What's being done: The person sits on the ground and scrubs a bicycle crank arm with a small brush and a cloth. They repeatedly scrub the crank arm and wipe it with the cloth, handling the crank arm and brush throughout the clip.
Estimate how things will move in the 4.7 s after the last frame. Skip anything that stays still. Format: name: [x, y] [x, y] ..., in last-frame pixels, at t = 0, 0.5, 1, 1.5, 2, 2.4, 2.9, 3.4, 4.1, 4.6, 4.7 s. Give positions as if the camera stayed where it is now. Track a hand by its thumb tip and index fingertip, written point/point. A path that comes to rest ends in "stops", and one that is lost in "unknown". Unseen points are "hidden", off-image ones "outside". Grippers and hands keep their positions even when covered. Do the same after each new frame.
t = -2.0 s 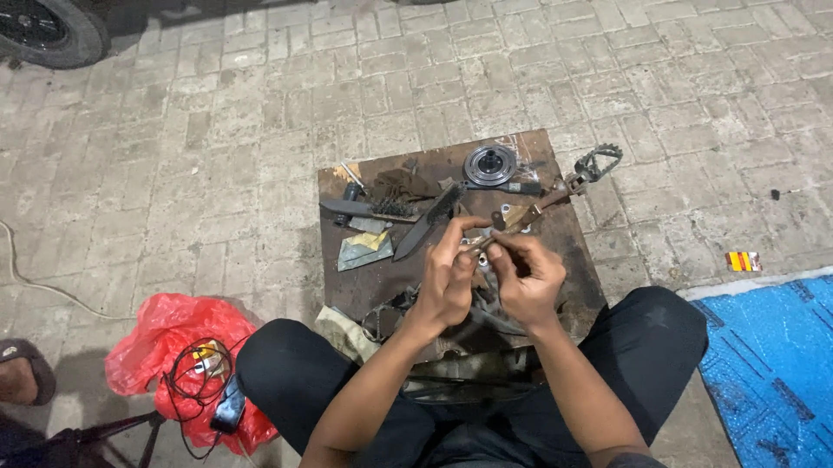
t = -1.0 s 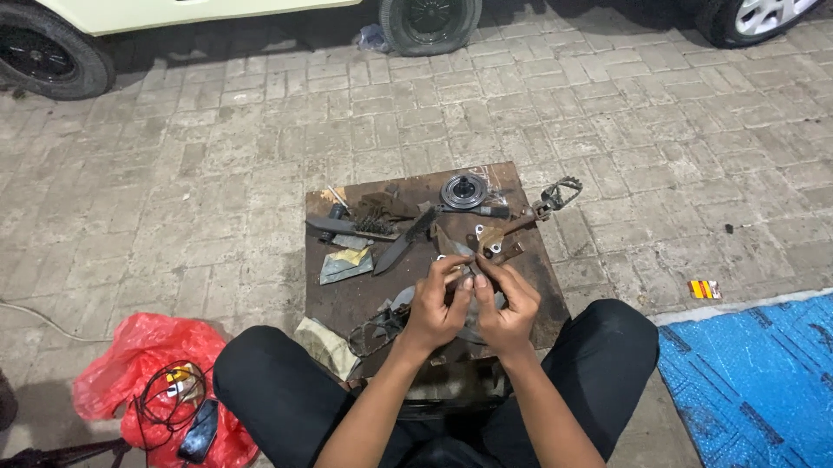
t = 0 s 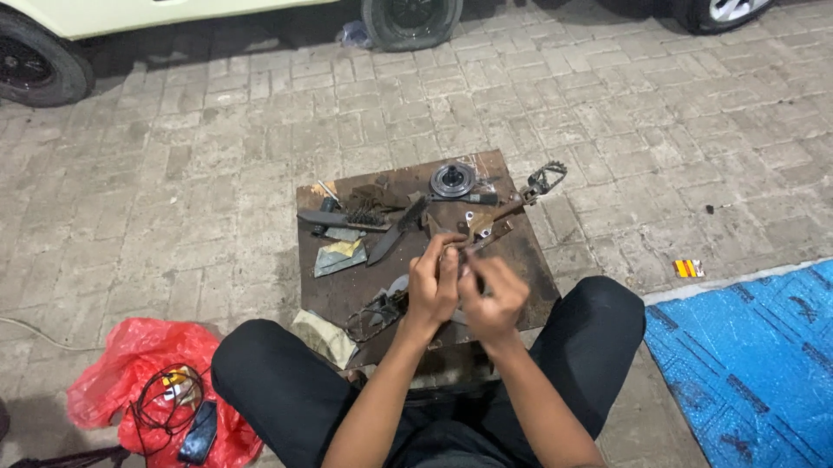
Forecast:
small metal part: [456, 248] [441, 254] [439, 257] [434, 259] [430, 254] [427, 254] [429, 250] [429, 247] [440, 250] stops
folded grey sandpaper strip: [470, 251] [453, 250] [457, 252] [443, 248] [441, 243] [432, 239] [429, 235] [435, 238] [463, 239] [456, 243] [456, 243]
left hand: [453, 247]/[474, 243] [437, 256]/[462, 239] [440, 263]/[456, 242] [444, 267]/[446, 251] [434, 259]/[433, 250] [434, 258]/[434, 250] [432, 254]/[436, 245] [425, 247]/[435, 242] [431, 251]/[444, 232] [431, 267]/[444, 234] [434, 265]/[446, 235]
right hand: [466, 264]/[461, 260] [451, 256]/[443, 253] [454, 256]/[459, 266] [452, 262]/[449, 267] [447, 260]/[450, 260] [447, 270]/[439, 264] [455, 274]/[444, 256] [446, 259]/[439, 249] [474, 252]/[464, 233] [460, 261]/[456, 244] [462, 262]/[455, 245]

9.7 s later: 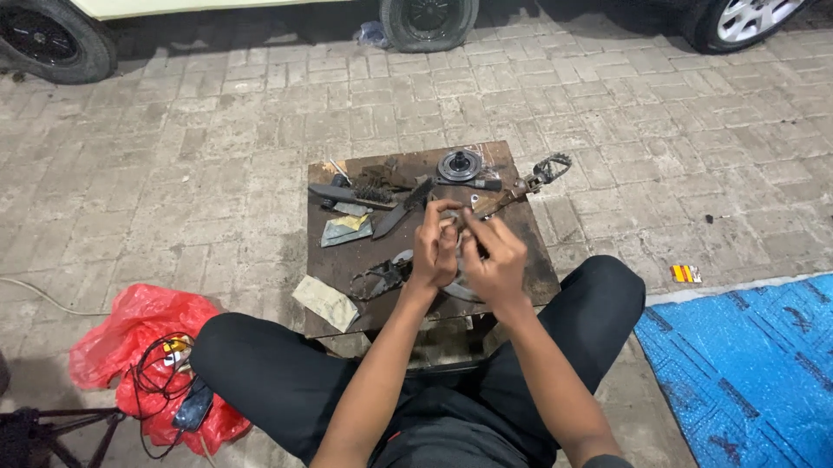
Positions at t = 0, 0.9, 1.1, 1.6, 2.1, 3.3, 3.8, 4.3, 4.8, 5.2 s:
right hand: [468, 230]/[461, 219] [459, 230]/[461, 216] [460, 223]/[463, 206] [457, 226]/[457, 216] [461, 227]/[458, 222] [463, 229]/[461, 221] [461, 233]/[466, 229] [459, 231]/[458, 242] stops

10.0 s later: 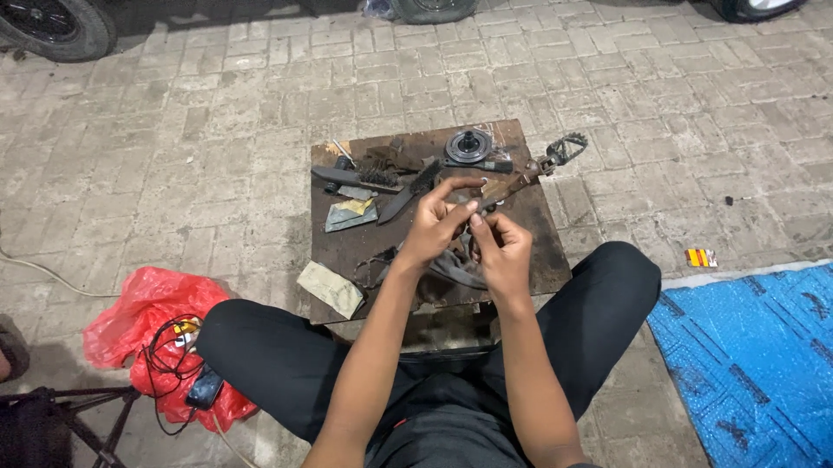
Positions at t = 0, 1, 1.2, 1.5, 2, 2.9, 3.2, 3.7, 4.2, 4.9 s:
left hand: [477, 205]/[484, 180] [462, 209]/[467, 181] [462, 208]/[467, 181] [454, 196]/[463, 181] [462, 196]/[472, 184] [467, 195]/[475, 177] [469, 197]/[482, 180] [466, 194]/[479, 183] [460, 200]/[467, 188] [464, 194]/[473, 189]
right hand: [476, 213]/[473, 239] [462, 218]/[466, 234] [463, 218]/[468, 228] [461, 214]/[466, 218] [467, 215]/[469, 221] [468, 209]/[468, 217] [464, 211]/[468, 219] [463, 213]/[468, 219] [468, 213]/[466, 221] [468, 214]/[467, 227]

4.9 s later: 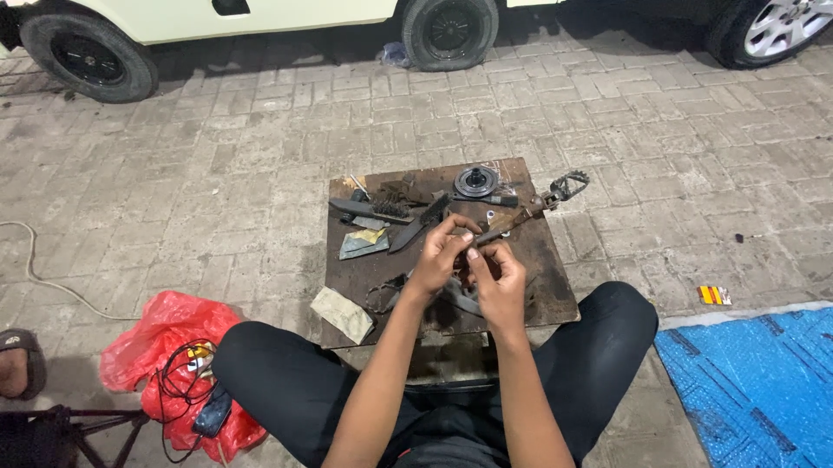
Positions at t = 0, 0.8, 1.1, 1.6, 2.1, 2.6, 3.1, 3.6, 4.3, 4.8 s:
left hand: [469, 230]/[478, 226] [469, 231]/[478, 226] [468, 230]/[477, 225] [457, 226]/[466, 222] [456, 227]/[463, 228] [462, 239]/[469, 233] [478, 245]/[485, 238] [477, 247]/[484, 241] [472, 243]/[481, 237] [459, 245]/[472, 241]
right hand: [471, 250]/[471, 262] [472, 248]/[472, 264] [467, 248]/[468, 265] [463, 244]/[463, 258] [503, 297]/[495, 285] [592, 354]/[559, 348] [468, 274]/[474, 285] [465, 279]/[471, 293] [467, 264]/[466, 279] [473, 264]/[469, 275]

